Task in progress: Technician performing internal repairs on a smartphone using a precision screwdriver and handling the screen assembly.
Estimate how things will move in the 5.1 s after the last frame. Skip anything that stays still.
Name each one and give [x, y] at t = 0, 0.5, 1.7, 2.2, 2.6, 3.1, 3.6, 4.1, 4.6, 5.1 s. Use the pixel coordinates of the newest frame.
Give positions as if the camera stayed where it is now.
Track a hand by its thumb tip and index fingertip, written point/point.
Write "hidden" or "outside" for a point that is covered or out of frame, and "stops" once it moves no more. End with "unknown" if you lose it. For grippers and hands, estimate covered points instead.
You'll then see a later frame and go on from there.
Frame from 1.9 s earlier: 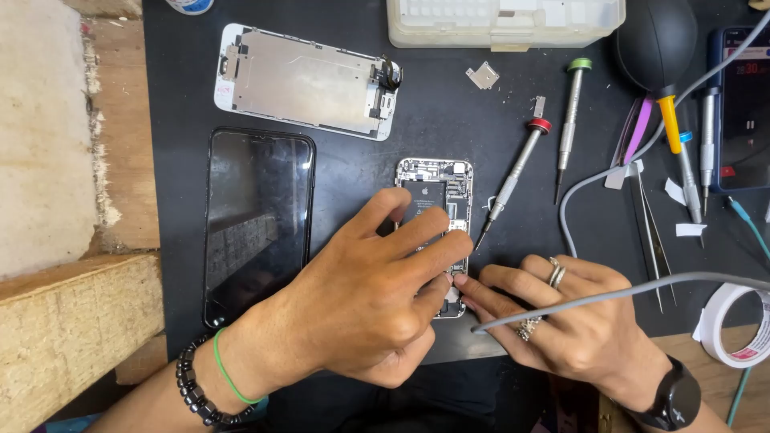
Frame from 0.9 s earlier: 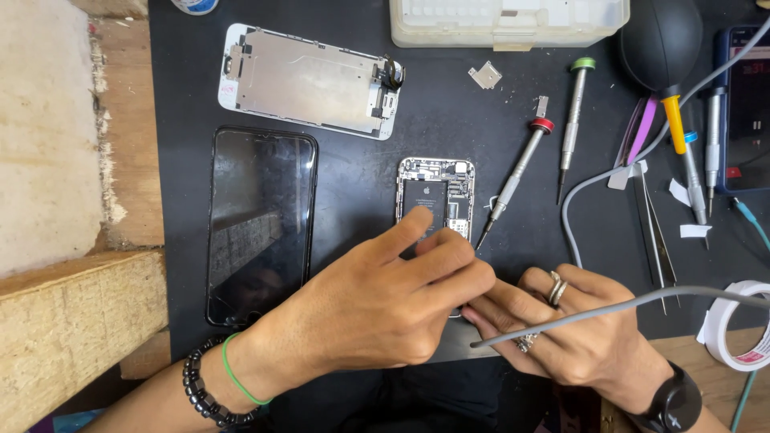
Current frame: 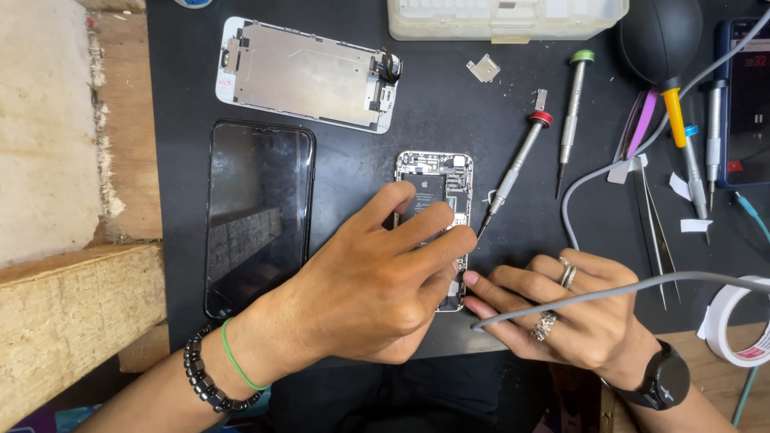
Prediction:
left hand: [433, 279]/[422, 278] [425, 270]/[409, 283] [417, 280]/[405, 285] [420, 278]/[407, 285] [421, 271]/[408, 284] [429, 276]/[423, 281] [436, 280]/[437, 273] [464, 282]/[437, 294] [443, 271]/[432, 281] [467, 292]/[442, 298]
right hand: [469, 296]/[474, 279] [465, 287]/[467, 274] [459, 281]/[465, 269] [459, 278]/[475, 260] [460, 287]/[461, 275] [469, 288]/[459, 271] [464, 280]/[481, 270] [470, 300]/[478, 290] [462, 304]/[464, 282] [531, 225]/[541, 208]

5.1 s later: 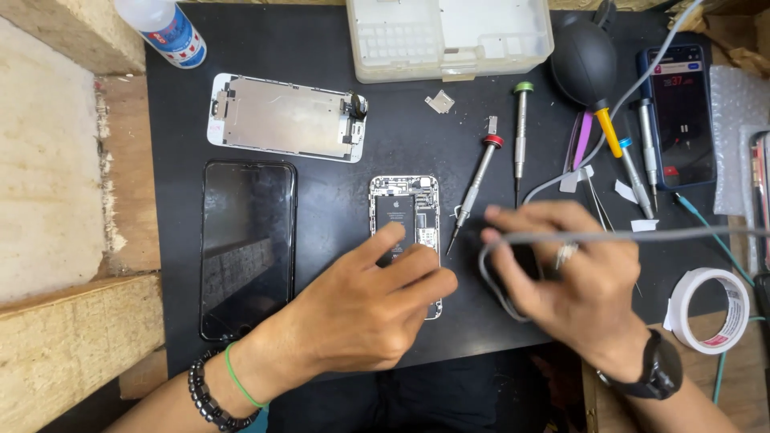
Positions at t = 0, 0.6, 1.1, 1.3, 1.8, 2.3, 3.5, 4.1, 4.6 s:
green-capped precision screwdriver: [520, 141] [520, 141] [520, 141] [520, 141] [531, 141] hidden [535, 166] [535, 164] [542, 156]
red-capped precision screwdriver: [473, 191] [473, 191] [472, 191] [474, 193] [496, 197] [488, 193] stops
left hand: [435, 295]/[416, 304] [418, 285]/[404, 293] [410, 285]/[403, 294] [406, 283]/[399, 293] [398, 279]/[391, 299] [345, 248]/[380, 256] [376, 293]/[405, 289] [369, 275]/[399, 272] [367, 271]/[403, 267]
right hand: [489, 232]/[495, 217] [520, 155]/[531, 137] [471, 174]/[496, 133] [472, 179]/[493, 135] [504, 171]/[511, 137] [491, 135]/[503, 112] [494, 121]/[501, 117] [553, 92]/[564, 81] [535, 140]/[573, 115]

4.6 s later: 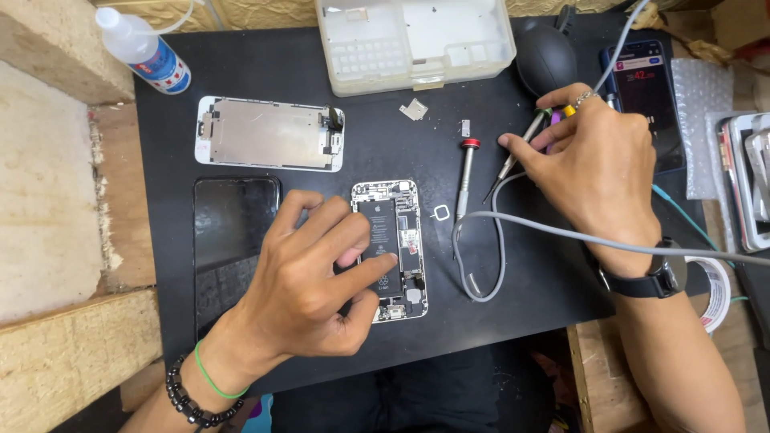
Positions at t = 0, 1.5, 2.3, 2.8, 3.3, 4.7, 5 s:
green-capped precision screwdriver: [516, 154] [579, 58] [577, 65] [589, 68] [560, 103] [454, 188] [473, 163]
left hand: [349, 271]/[382, 265] [354, 275]/[386, 266] [353, 274]/[380, 269] [353, 270]/[380, 262] [343, 266]/[367, 258] [381, 278]/[382, 217] [387, 263]/[375, 181]
right hand: [508, 139]/[542, 114] [577, 60]/[643, 26] [580, 61]/[640, 27] [594, 55]/[673, 26] [564, 92]/[650, 52] [461, 184]/[505, 135] [479, 157]/[533, 118]

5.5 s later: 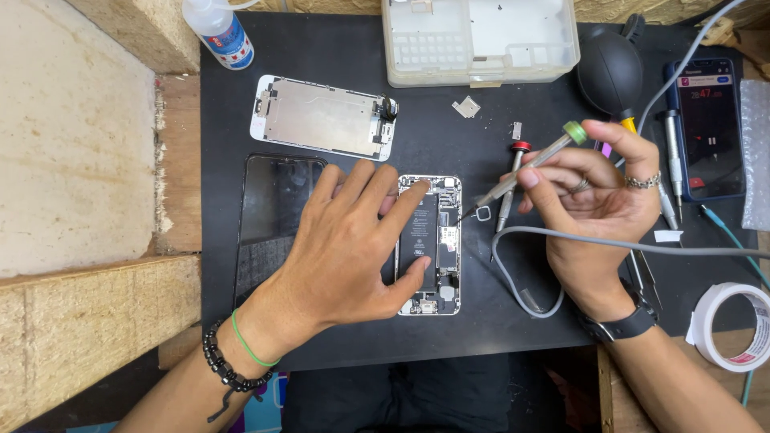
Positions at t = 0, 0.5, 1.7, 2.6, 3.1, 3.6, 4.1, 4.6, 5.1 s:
green-capped precision screwdriver: [521, 173] [504, 220] [519, 195] [530, 172] [533, 168] [514, 200] [522, 172] [514, 201] [513, 226]
left hand: [425, 259]/[421, 186] [415, 264]/[424, 261] [399, 257]/[406, 181] [415, 265]/[410, 181] [418, 266]/[408, 188] [418, 267]/[413, 191] [417, 266]/[420, 191] [425, 299]/[414, 194] [423, 278]/[424, 248]
right hand: [524, 170]/[589, 132] [498, 217]/[560, 176] [521, 185]/[589, 155] [536, 164]/[603, 138] [538, 157]/[609, 135] [511, 192]/[580, 160] [519, 164]/[596, 149] [508, 198]/[583, 167] [501, 223]/[565, 189]

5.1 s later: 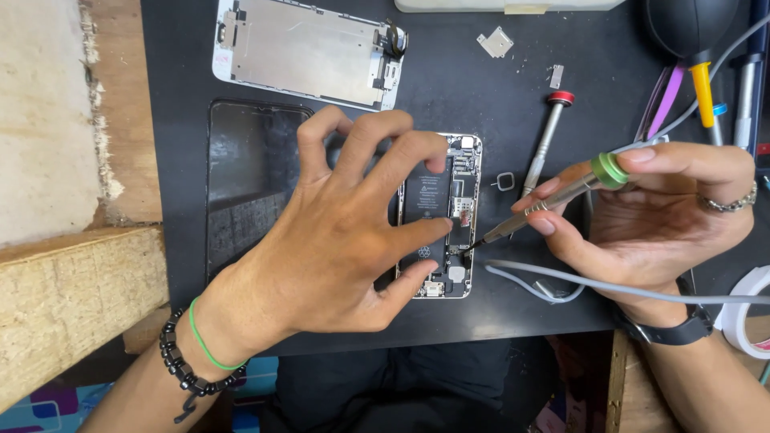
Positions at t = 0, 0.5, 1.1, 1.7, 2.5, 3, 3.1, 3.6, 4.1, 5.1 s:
green-capped precision screwdriver: [547, 206] [546, 205] [540, 212] [536, 212] [539, 211] [535, 228] [531, 227] [537, 227] [532, 236] [557, 184]
left hand: [431, 265]/[435, 231] [446, 252]/[429, 258] [434, 260]/[433, 257] [424, 261]/[429, 257] [439, 260]/[425, 257] [440, 260]/[424, 259] [439, 259]/[425, 258] [441, 259]/[423, 258] [437, 261]/[426, 257] [482, 254]/[457, 272]
right hand: [530, 200]/[626, 163] [530, 193]/[630, 154] [515, 204]/[613, 166] [514, 204]/[604, 167] [523, 204]/[616, 168] [510, 222]/[599, 179] [507, 229]/[594, 178] [510, 212]/[595, 180] [505, 239]/[535, 233] [559, 173]/[628, 119]

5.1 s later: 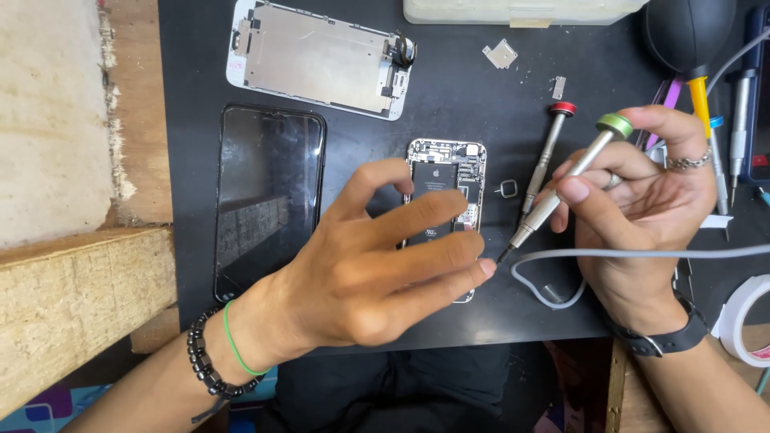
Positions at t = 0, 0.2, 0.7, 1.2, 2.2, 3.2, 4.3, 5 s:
green-capped precision screwdriver: [561, 189] [553, 192] [614, 207] [608, 244] [598, 251] [585, 246] [598, 130] [598, 130]
left hand: [491, 254]/[466, 271] [484, 260]/[471, 280] [490, 246]/[456, 266] [489, 249]/[448, 262] [485, 238]/[445, 254] [486, 244]/[447, 254] [472, 222]/[435, 245] [475, 222]/[434, 243]
right hand: [563, 178]/[630, 127] [557, 177]/[619, 123] [621, 195]/[719, 154] [593, 241]/[715, 225] [578, 253]/[673, 223] [563, 223]/[582, 263] [530, 150]/[575, 103] [538, 168]/[561, 107]

